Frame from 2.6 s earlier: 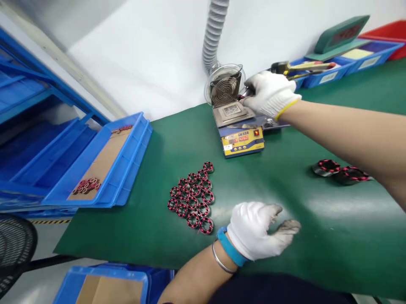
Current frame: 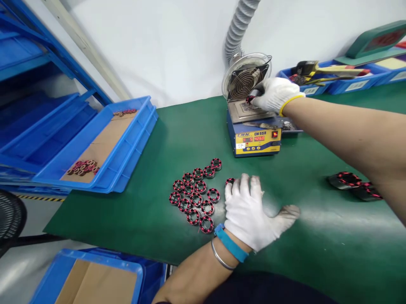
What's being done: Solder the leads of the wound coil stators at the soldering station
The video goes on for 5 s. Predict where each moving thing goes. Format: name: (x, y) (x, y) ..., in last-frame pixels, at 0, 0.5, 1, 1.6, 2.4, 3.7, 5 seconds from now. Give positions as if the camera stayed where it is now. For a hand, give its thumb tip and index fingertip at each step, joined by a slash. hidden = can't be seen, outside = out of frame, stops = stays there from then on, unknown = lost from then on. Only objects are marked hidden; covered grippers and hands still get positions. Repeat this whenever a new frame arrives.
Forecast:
black ring coil with red windings: (253, 98) (254, 97) (289, 131) (326, 180) stops
black ring coil with red windings: (230, 183) hidden hidden (263, 201) (278, 192) (264, 94) (244, 175)
left hand: (293, 208)/(256, 177) (291, 206)/(246, 176) (248, 192)/(245, 182) (264, 201)/(257, 179) (275, 209)/(271, 217) (311, 230)/(295, 210) (260, 189)/(231, 167)
right hand: (250, 100)/(256, 98) (251, 99)/(257, 96) (288, 134)/(279, 135) (265, 200)/(252, 188) (270, 196)/(272, 178) (260, 92)/(272, 91) unknown

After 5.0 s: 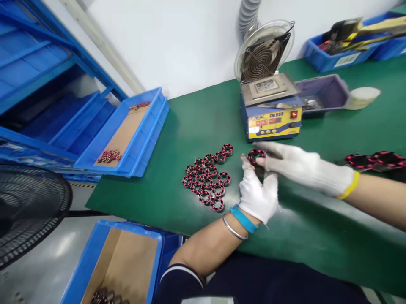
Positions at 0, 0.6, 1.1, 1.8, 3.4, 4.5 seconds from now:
black ring coil with red windings: (257, 158) (280, 87) (267, 76) (267, 77) (341, 158) (341, 158)
black ring coil with red windings: (224, 178) (224, 178) (224, 178) (224, 178) (269, 181) (288, 172)
left hand: (274, 172)/(243, 152) (282, 182)/(258, 157) (279, 184)/(256, 161) (278, 184)/(255, 161) (269, 185)/(266, 161) (293, 176)/(278, 187)

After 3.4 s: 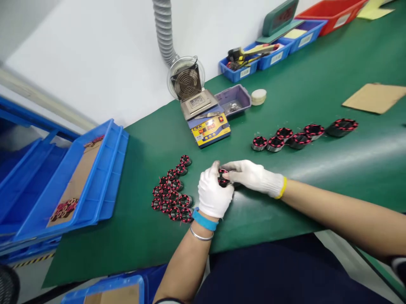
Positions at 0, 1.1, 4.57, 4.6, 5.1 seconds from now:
black ring coil with red windings: (223, 177) (229, 166) (201, 99) (200, 98) (197, 96)
left hand: (225, 180)/(217, 161) (227, 170)/(225, 181) (223, 172)/(199, 159) (222, 172)/(198, 160) (219, 172)/(198, 161)
right hand: (220, 177)/(215, 174) (229, 170)/(226, 155) unknown

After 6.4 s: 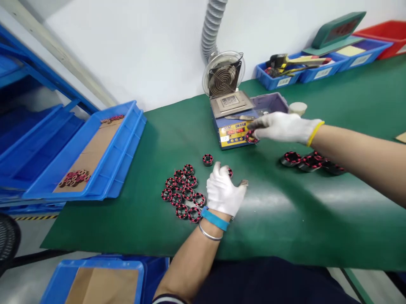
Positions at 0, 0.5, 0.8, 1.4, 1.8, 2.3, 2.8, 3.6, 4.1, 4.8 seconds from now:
black ring coil with red windings: (252, 135) (287, 161) stops
black ring coil with red windings: (228, 172) (234, 179) (238, 181) (252, 173) (254, 174) (257, 173) (256, 174) (260, 169) (235, 80) (229, 82)
left hand: (241, 181)/(227, 168) (242, 182)/(228, 170) (244, 184)/(235, 174) (231, 173)/(234, 180) (231, 171)/(228, 181) (264, 188)/(256, 185) (257, 180)/(244, 188) (234, 175)/(232, 188) (274, 196)/(261, 190) (273, 192)/(257, 178)

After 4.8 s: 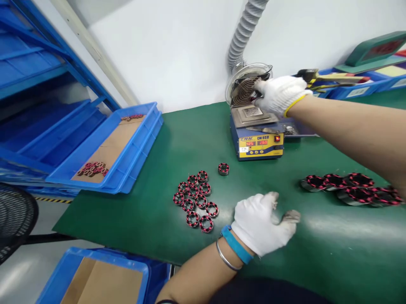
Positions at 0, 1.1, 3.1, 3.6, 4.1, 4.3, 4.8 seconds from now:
black ring coil with red windings: (257, 93) (266, 107) (321, 160) (332, 171) stops
black ring coil with red windings: (223, 169) (224, 167) (253, 191) (256, 196) (264, 197) (266, 197) (276, 193)
left hand: (297, 215)/(278, 196) (249, 185)/(229, 166) (256, 192)/(250, 188) (264, 204)/(252, 183) (267, 203)/(262, 185) (267, 201)/(263, 182) (266, 191)/(260, 198)
right hand: (250, 101)/(269, 99) (263, 110)/(268, 105) (320, 157)/(316, 157) (268, 212)/(261, 195) (267, 198)/(255, 183) (267, 199)/(261, 181) (272, 196)/(269, 179)

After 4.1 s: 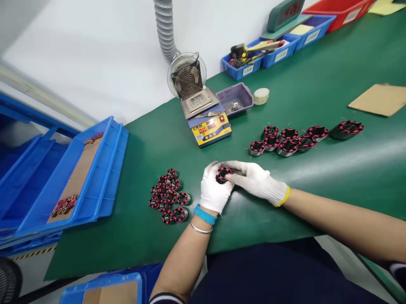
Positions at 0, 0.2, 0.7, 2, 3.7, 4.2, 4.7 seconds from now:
black ring coil with red windings: (224, 174) (224, 173) (230, 168) (228, 169) (201, 102) (209, 163) (201, 98)
left hand: (229, 178)/(223, 164) (229, 177)/(222, 161) (217, 169)/(218, 177) (223, 173)/(222, 184) (234, 173)/(220, 162) (215, 172)/(200, 155) (244, 183)/(222, 160)
right hand: (225, 174)/(217, 164) (226, 175)/(220, 161) (228, 171)/(225, 157) (226, 173)/(223, 155) (196, 105)/(203, 93) (205, 159)/(211, 165) (197, 100)/(199, 89)

